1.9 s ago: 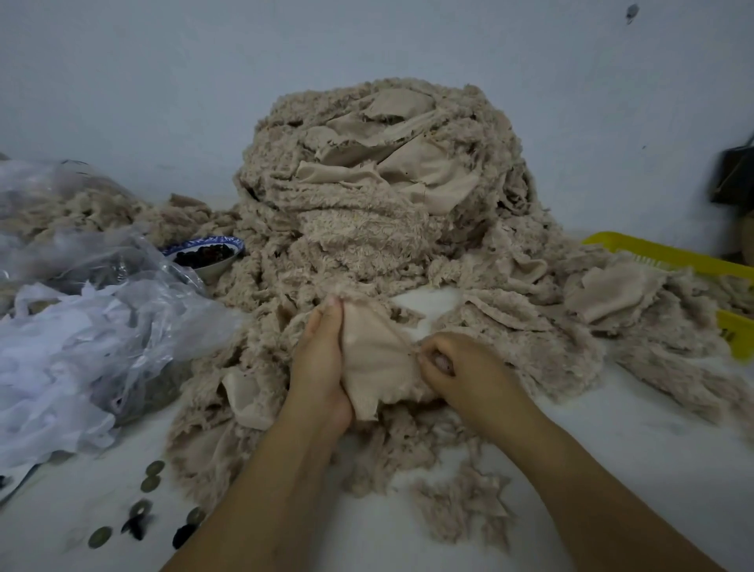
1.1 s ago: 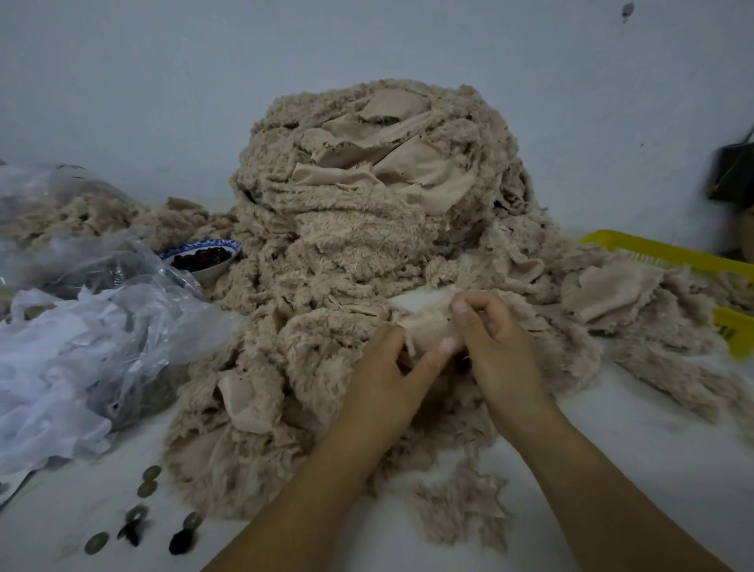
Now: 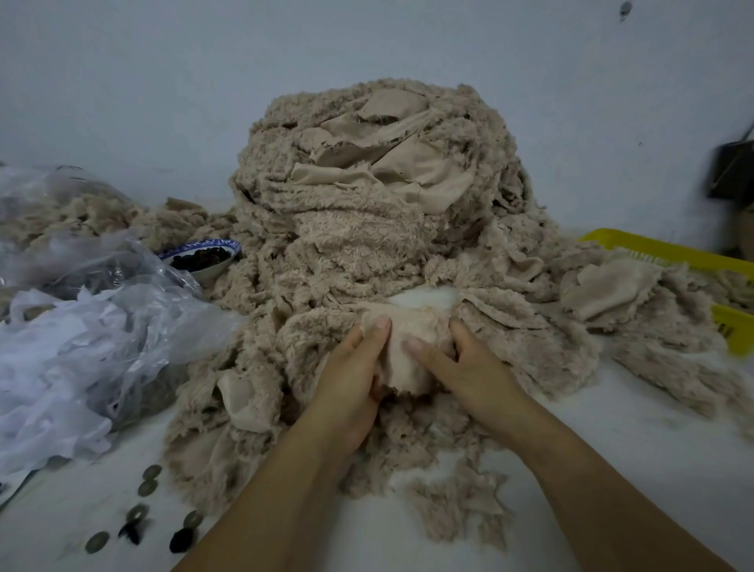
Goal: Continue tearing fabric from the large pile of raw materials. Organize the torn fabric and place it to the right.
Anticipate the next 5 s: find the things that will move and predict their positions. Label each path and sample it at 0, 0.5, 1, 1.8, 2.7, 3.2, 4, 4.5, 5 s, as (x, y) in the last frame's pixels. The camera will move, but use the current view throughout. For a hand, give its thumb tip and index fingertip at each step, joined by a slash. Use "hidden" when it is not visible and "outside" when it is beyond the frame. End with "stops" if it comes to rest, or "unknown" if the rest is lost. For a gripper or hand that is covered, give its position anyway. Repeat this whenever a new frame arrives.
beige plush fabric piece: (410, 344) (416, 340) (422, 334) (416, 361) (412, 360) (549, 324) stops
beige plush fabric piece: hidden hidden hidden hidden hidden (408, 373) (418, 346) (443, 357) (447, 368)
long beige plush fabric sheet: (259, 392) (259, 392) (259, 392) (259, 392) (259, 392) (262, 389) (249, 392) (254, 394) (232, 403)
left hand: (387, 321)/(407, 320) (364, 310)/(388, 311) (355, 306)/(383, 314) (415, 321)/(437, 338) (344, 294)/(388, 326) (374, 331)/(384, 338) (329, 334)/(324, 330) (365, 350)/(374, 348) (429, 328)/(425, 302)
right hand: (411, 329)/(409, 329) (457, 296)/(427, 313) (479, 284)/(453, 305) (423, 316)/(409, 337) (414, 360)/(406, 359) (428, 331)/(419, 312) (459, 306)/(448, 305) (469, 308)/(461, 311) (444, 309)/(436, 292)

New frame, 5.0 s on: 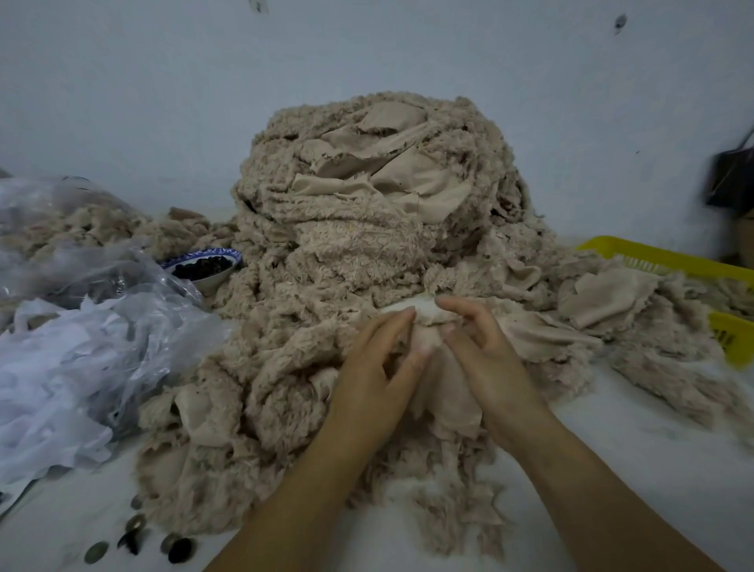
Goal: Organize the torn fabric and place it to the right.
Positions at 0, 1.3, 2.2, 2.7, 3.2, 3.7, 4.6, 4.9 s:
beige plush fabric piece: (445, 377) (366, 355) (434, 330) (440, 345) (402, 359) (411, 363) (558, 289) (543, 295)
long beige plush fabric sheet: (247, 410) (247, 410) (247, 410) (247, 410) (247, 410) (247, 410) (227, 413) (234, 408)
left hand: (427, 337)/(423, 311) (319, 315)/(339, 312) (347, 350)/(353, 342) (431, 358)/(420, 388) (358, 310)/(386, 315) (354, 311)/(377, 310) (360, 354)/(364, 339) (360, 323)/(361, 305)
right hand: (442, 318)/(434, 301) (475, 301)/(456, 353) (518, 306)/(493, 299) (473, 299)/(431, 305) (428, 347)/(432, 367) (437, 330)/(425, 340) (471, 315)/(463, 309) (430, 331)/(410, 341)

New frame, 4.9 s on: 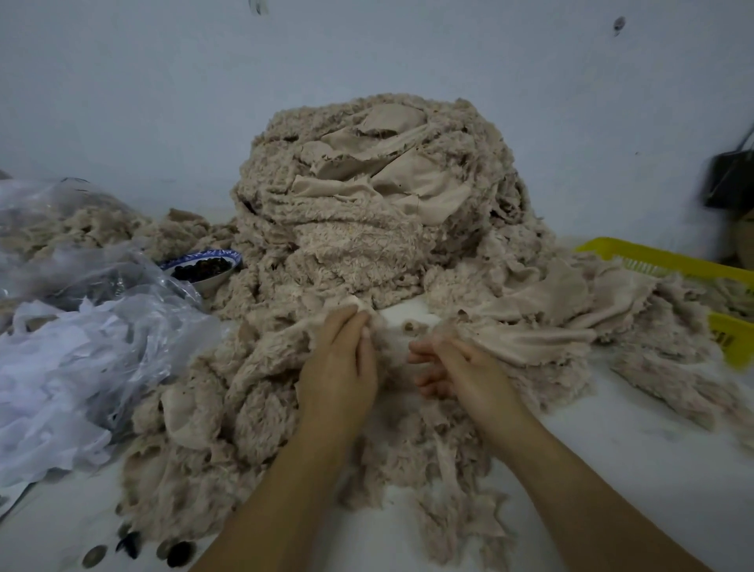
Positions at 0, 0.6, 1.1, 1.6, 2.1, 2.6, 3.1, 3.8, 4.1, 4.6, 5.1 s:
beige plush fabric piece: (342, 324) (419, 357) (424, 354) (435, 371) (428, 366) (417, 359) (438, 356) (448, 358) (447, 351) (434, 365) (423, 372)
left hand: (360, 325)/(361, 307) (415, 371)/(420, 325) (358, 356)/(344, 314) (419, 350)/(424, 332) (391, 335)/(380, 366) (326, 311)/(338, 348) (434, 346)/(444, 389) (422, 351)/(417, 342) (385, 322)/(422, 339) (391, 327)/(409, 332) (421, 349)/(432, 345)
right hand: (430, 333)/(410, 343) (430, 328)/(420, 348) (480, 310)/(472, 316) (425, 328)/(424, 346) (456, 311)/(437, 316) (465, 308)/(448, 310) (466, 307)/(435, 314) (462, 321)/(431, 326) (472, 324)/(431, 317) (461, 301)/(407, 328) (438, 320)/(413, 333)

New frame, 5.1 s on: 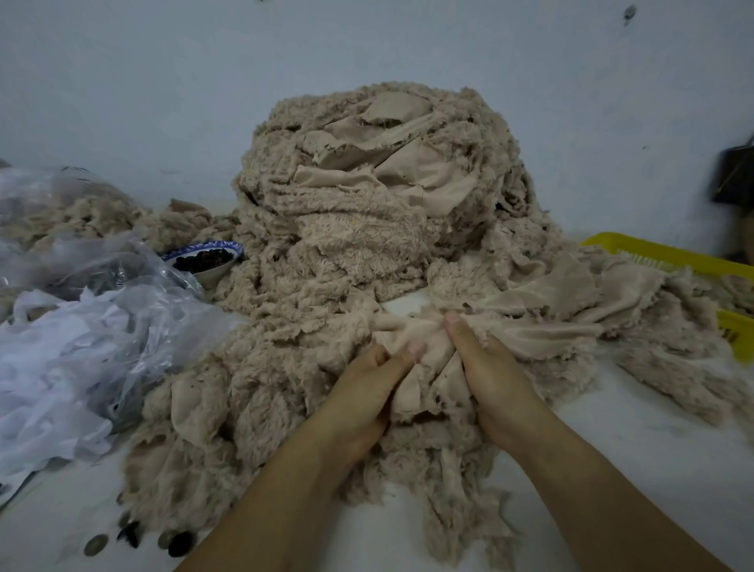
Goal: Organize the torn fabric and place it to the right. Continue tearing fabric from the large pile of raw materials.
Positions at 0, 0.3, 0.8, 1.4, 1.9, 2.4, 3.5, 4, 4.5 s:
beige plush fabric piece: (426, 366) (417, 348) (451, 346) (454, 348) (454, 350) (422, 367) (435, 377) (392, 343) (416, 372)
long beige plush fabric sheet: (240, 403) (221, 415) (237, 411) stops
left hand: (425, 342)/(436, 339) (317, 315)/(346, 319) (375, 333)/(357, 334) (393, 321)/(409, 341) (403, 317)/(420, 353) (400, 335)/(411, 335) (411, 324)/(437, 340) (355, 313)/(379, 317) (400, 330)/(426, 335)
right hand: (442, 313)/(417, 326) (508, 294)/(472, 304) (490, 297)/(451, 304) (480, 299)/(457, 309) (490, 302)/(461, 310) (453, 298)/(420, 316) (452, 308)/(430, 334) (485, 296)/(462, 329) (437, 316)/(422, 343)

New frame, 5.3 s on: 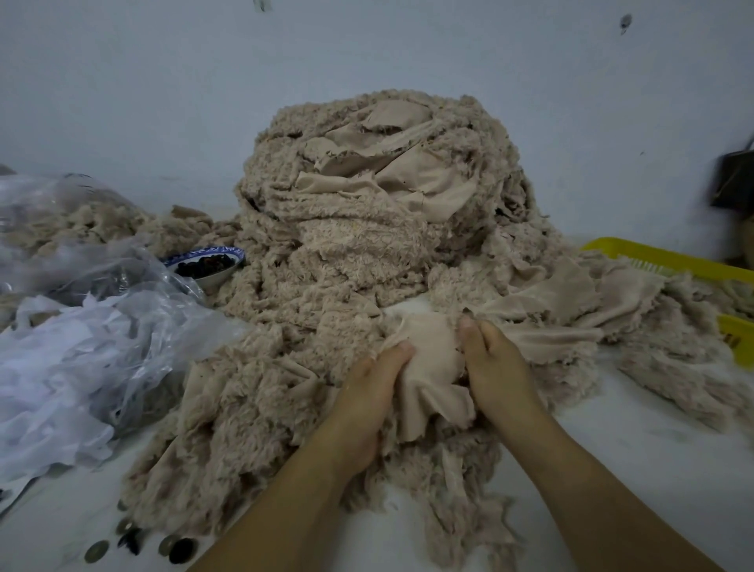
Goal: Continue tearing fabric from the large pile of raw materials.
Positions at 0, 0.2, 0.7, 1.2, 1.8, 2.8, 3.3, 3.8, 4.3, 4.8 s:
beige plush fabric piece: (430, 372) (417, 362) (436, 444) (440, 451) (440, 451) (440, 451) (440, 451) (440, 451) (448, 447) (435, 377)
small beige plush fabric piece: hidden hidden (428, 329) (401, 327) (399, 343) (426, 337) (417, 340) (406, 352) (453, 325) (463, 322)
left hand: (410, 339)/(436, 355) (399, 333)/(412, 362) (372, 308)/(440, 341) (352, 310)/(368, 300) (373, 318)/(399, 327) (442, 344)/(438, 342) (398, 324)/(422, 330) (376, 332)/(394, 343) (441, 362)/(436, 376) (411, 334)/(420, 344)
right hand: (460, 317)/(459, 350) (492, 312)/(476, 349) (419, 342)/(411, 346) (464, 339)/(469, 360) (420, 338)/(442, 368) (439, 313)/(432, 339) (440, 322)/(421, 317) (414, 324)/(418, 344) (476, 301)/(474, 314) (481, 303)/(485, 316)

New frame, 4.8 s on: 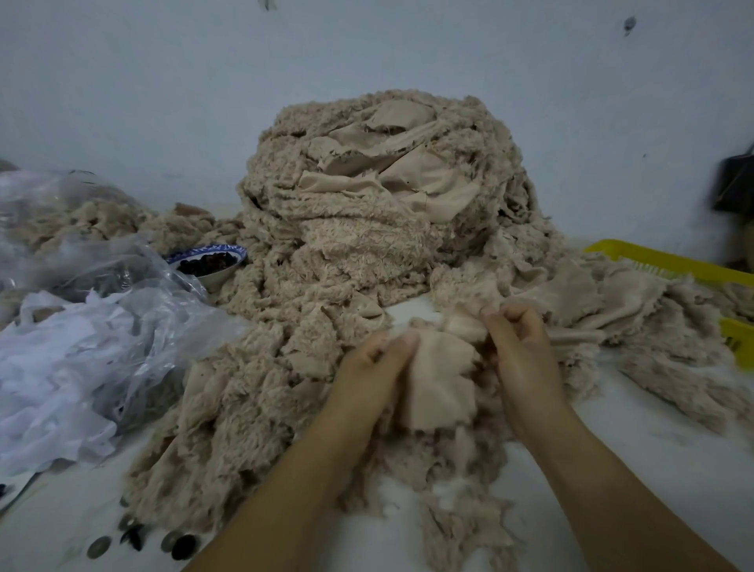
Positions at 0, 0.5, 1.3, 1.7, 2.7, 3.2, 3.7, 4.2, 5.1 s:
beige plush fabric piece: (438, 377) (417, 349) (369, 329) (391, 324) (523, 271) (590, 284) stops
small beige plush fabric piece: (465, 323) (444, 334) hidden hidden hidden hidden hidden hidden hidden
long beige plush fabric sheet: (247, 412) (247, 412) (247, 412) (247, 412) (237, 414) (249, 410) (270, 388) stops
left hand: (414, 334)/(423, 344) (390, 311)/(400, 310) (337, 312)/(347, 303) (386, 321)/(394, 310) (349, 312)/(371, 327) (398, 332)/(403, 353) (377, 347)/(380, 344) (390, 321)/(396, 332) (400, 321)/(415, 330)
right hand: (484, 304)/(488, 317) (428, 339)/(426, 358) (435, 338)/(452, 364) (397, 356)/(410, 371) (527, 280)/(497, 273) (405, 368)/(394, 344) (466, 317)/(471, 292) (437, 345)/(420, 334) (431, 359)/(430, 373)

